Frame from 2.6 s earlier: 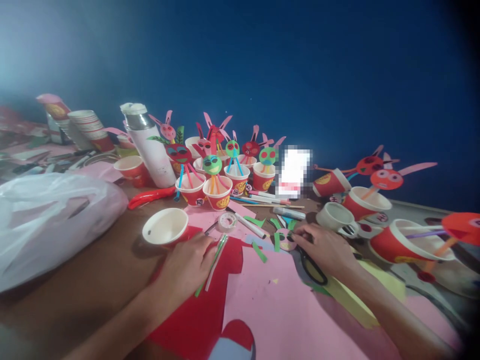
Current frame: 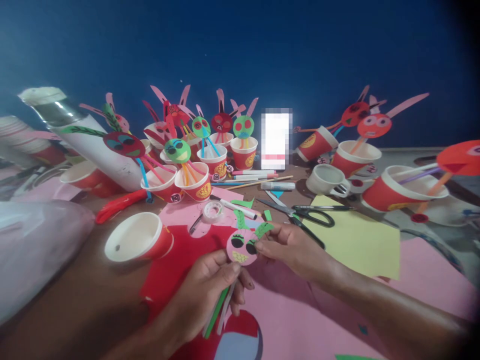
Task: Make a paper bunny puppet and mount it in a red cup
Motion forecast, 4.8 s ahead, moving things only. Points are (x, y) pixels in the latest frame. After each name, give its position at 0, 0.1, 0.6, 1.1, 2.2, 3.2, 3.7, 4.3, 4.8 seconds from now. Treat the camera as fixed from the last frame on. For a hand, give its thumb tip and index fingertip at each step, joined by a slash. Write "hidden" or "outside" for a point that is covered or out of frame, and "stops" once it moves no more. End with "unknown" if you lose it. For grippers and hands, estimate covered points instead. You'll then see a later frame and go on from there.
pink paper bunny face with green ears: (242, 247) (242, 247) (241, 247) (245, 250) (244, 249) (259, 298) (250, 265) stops
bunch of green and pink straws: (222, 303) (222, 304) (223, 303) (226, 306) (225, 306) (228, 318) (234, 263) (230, 262) (230, 264)
left hand: (240, 262)/(246, 274) (243, 262)/(247, 274) (241, 261)/(247, 271) (246, 266)/(253, 278) (245, 265)/(251, 282) (248, 286)/(245, 309) (241, 256)/(235, 271) (238, 258)/(233, 271) (225, 256)/(230, 261)
right hand: (254, 243)/(255, 246) (254, 243)/(255, 246) (251, 248)/(255, 254) (249, 258)/(250, 263) (245, 259)/(251, 266) (258, 303)/(248, 297) (278, 215)/(269, 204) (255, 276)/(245, 274) (256, 269)/(250, 274)

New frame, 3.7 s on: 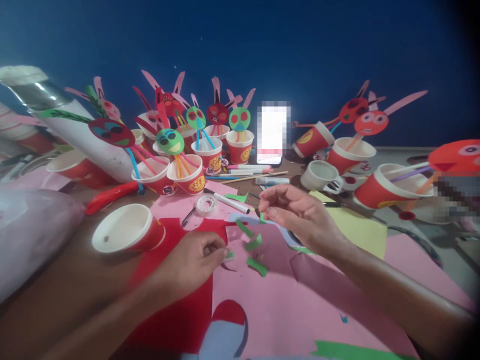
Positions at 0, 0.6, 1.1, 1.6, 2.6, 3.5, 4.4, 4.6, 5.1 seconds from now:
bunch of green and pink straws: (223, 256) (220, 255) (220, 256) (190, 257) (187, 257) (187, 258) (185, 259) (183, 261) (180, 260)
left hand: (231, 249)/(225, 264) (229, 251)/(223, 263) (215, 248)/(220, 254) (214, 275)/(229, 259) (217, 277)/(230, 259) (218, 279)/(230, 259) (214, 280)/(229, 263) (214, 278)/(227, 264) (215, 275)/(227, 267)
right hand: (269, 209)/(261, 198) (244, 268)/(235, 266) (246, 262)/(239, 266) (252, 254)/(241, 261) (246, 265)/(237, 260) (240, 266)/(241, 264) (243, 235)/(235, 238) (239, 236)/(230, 239) (237, 241)/(228, 243)

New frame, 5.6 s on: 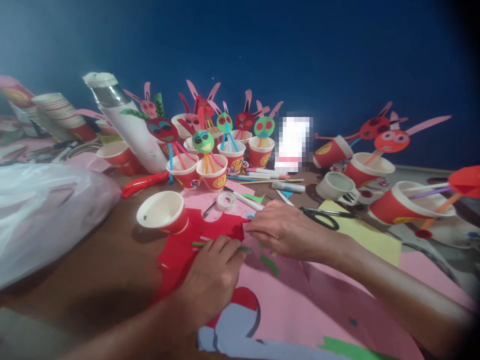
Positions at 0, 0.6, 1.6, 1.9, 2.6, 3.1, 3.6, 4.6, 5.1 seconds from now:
bunch of green and pink straws: (204, 243) (230, 249) stops
roll of clear tape: (226, 202) (226, 202) (237, 204) (237, 208) (236, 219) (241, 228) (245, 228) (240, 223) (242, 228)
left hand: (233, 261)/(244, 257) (213, 253)/(229, 247) (220, 214)/(228, 205) (233, 205)/(242, 200) (236, 215)/(233, 210) (241, 222)/(236, 218) (240, 225)/(238, 210) (233, 232)/(241, 228) (232, 229)/(239, 225)
right hand: (254, 233)/(248, 236) (243, 217)/(237, 218) (248, 214)/(240, 212) (252, 223)/(244, 218) (250, 232)/(243, 228) (256, 237)/(253, 241) (256, 229)/(265, 240) (246, 229)/(255, 240) (238, 246)/(245, 236)

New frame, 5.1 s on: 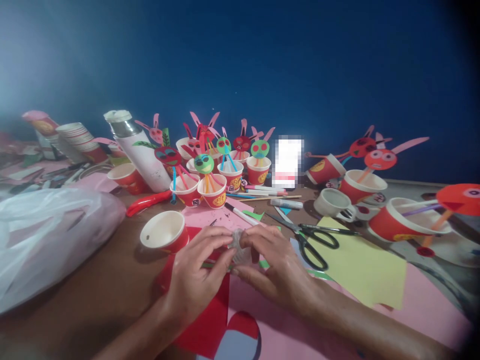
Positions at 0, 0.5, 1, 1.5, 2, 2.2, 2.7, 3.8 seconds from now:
roll of clear tape: (240, 248) (238, 248) (248, 244) (263, 235) (265, 255) (265, 255) (264, 258) (259, 235)
left hand: (230, 249)/(236, 246) (222, 241)/(229, 245) (216, 229)/(214, 234) (216, 228)/(222, 229) (241, 251)/(243, 246) (245, 263)/(245, 257) (239, 265)/(240, 266) (233, 245)/(231, 254)
right hand: (236, 266)/(243, 256) (236, 262)/(241, 259) (254, 275)/(254, 250) (266, 249)/(270, 241) (271, 265)/(272, 259) (271, 265)/(272, 259) (269, 269)/(271, 260) (269, 233)/(258, 236)

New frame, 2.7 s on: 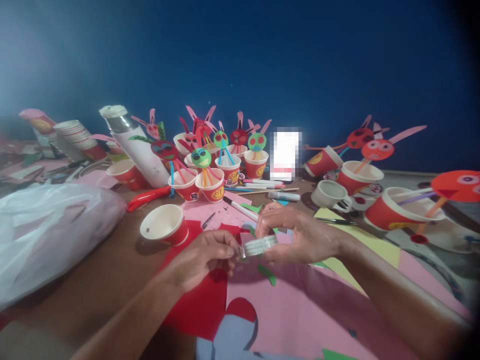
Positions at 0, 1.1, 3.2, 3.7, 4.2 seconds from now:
roll of clear tape: (259, 246) (254, 224) (237, 213) (232, 209) (240, 211)
black-handled scissors: (299, 225) (299, 225) (334, 222) (290, 260) hidden
left hand: (234, 253)/(236, 254) (228, 233)/(227, 242) (216, 229)/(216, 237) (211, 223)/(211, 230) (218, 233)/(219, 240)
right hand: (264, 257)/(266, 248) (264, 222)/(253, 226) (332, 225)/(313, 223) (346, 287)/(296, 276) unknown

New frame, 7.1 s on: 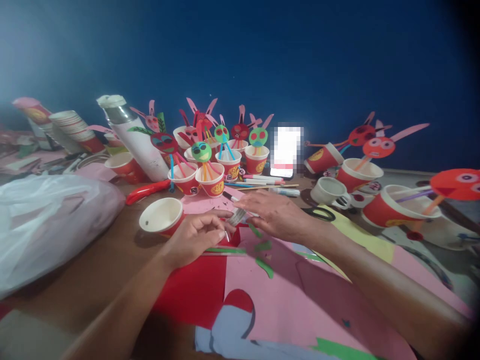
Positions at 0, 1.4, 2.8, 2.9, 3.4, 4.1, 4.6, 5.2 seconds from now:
roll of clear tape: (237, 217) (231, 213) (235, 214) (236, 215) (237, 219) (227, 208) (213, 197) (238, 215)
left hand: (226, 233)/(226, 239) (228, 237)/(235, 240) (236, 241)/(243, 245) (236, 241)/(244, 246) (236, 246)/(247, 244) (228, 227)/(235, 227) (217, 219)/(222, 217) (233, 240)/(243, 241)
right hand: (252, 215)/(234, 206) (250, 224)/(241, 208) (251, 218)/(246, 219) (251, 218)/(248, 220) (256, 215)/(254, 220) (252, 225)/(247, 228) (251, 239)/(239, 235) (247, 216)/(248, 228)

